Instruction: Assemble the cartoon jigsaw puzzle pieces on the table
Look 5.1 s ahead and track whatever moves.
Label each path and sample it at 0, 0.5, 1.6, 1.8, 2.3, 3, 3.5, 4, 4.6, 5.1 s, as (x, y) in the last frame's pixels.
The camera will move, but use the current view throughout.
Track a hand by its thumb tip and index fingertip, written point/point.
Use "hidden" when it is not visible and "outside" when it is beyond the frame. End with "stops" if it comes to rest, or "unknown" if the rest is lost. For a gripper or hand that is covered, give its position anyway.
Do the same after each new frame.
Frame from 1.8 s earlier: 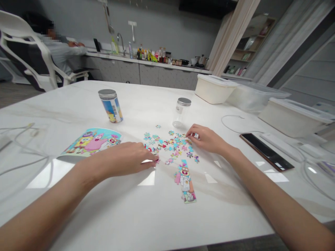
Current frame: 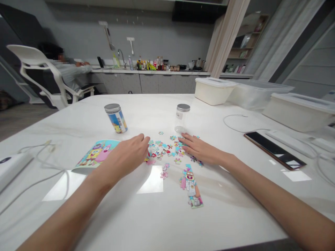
left hand: (148, 148)/(146, 149) (160, 153)/(160, 140) (166, 135)/(165, 128) (167, 139)/(167, 131) (164, 140)/(165, 133) (165, 141)/(165, 132) (168, 143)/(170, 134) stops
right hand: (184, 150)/(176, 145) (186, 142)/(179, 136) (195, 135)/(194, 143) (194, 135)/(194, 144) (203, 165)/(199, 152) (179, 128)/(177, 134) (179, 135)/(175, 138) (178, 135)/(174, 137) (184, 130)/(182, 137) (188, 149)/(189, 149)

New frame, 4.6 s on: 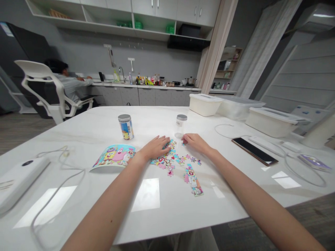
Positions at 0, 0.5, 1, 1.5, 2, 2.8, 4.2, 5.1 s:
multicolored jigsaw piece: hidden hidden hidden hidden hidden (186, 151) (178, 144) (178, 144)
left hand: (171, 148)/(171, 142) (169, 147)/(169, 141) (169, 148)/(169, 142) (170, 148)/(170, 141) (170, 148)/(170, 142) (169, 146)/(171, 142) (159, 147)/(160, 142) (161, 146)/(161, 146)
right hand: (184, 136)/(182, 143) (188, 152)/(189, 152) (181, 153)/(186, 151) (191, 159)/(188, 154) (192, 159)/(189, 155) (185, 155)/(188, 155) (177, 142)/(179, 151) (178, 142)/(179, 151)

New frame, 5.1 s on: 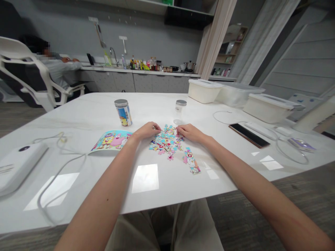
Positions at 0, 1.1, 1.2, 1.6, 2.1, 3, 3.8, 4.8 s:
turquoise jigsaw piece: (160, 130) (160, 126) (164, 124) (171, 128) (171, 130) (171, 131) (172, 131) (164, 129)
left hand: (160, 132)/(160, 132) (162, 129)/(160, 125) (165, 127)/(163, 124) (172, 130)/(171, 130) (173, 134)/(172, 134) (173, 138)/(172, 136) (173, 135)/(172, 136) (166, 132)/(164, 132)
right hand: (176, 128)/(177, 136) (177, 128)/(178, 135) (176, 128)/(176, 132) (172, 129)/(173, 130) (172, 131)/(175, 132) (171, 133)/(174, 134) (171, 133)/(174, 134) (181, 132)/(179, 133)

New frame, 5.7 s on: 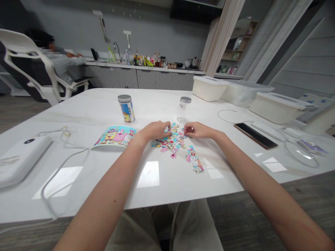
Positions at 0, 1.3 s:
left hand: (171, 133)/(169, 128) (164, 130)/(166, 127)
right hand: (187, 135)/(186, 135) (177, 132)/(170, 128)

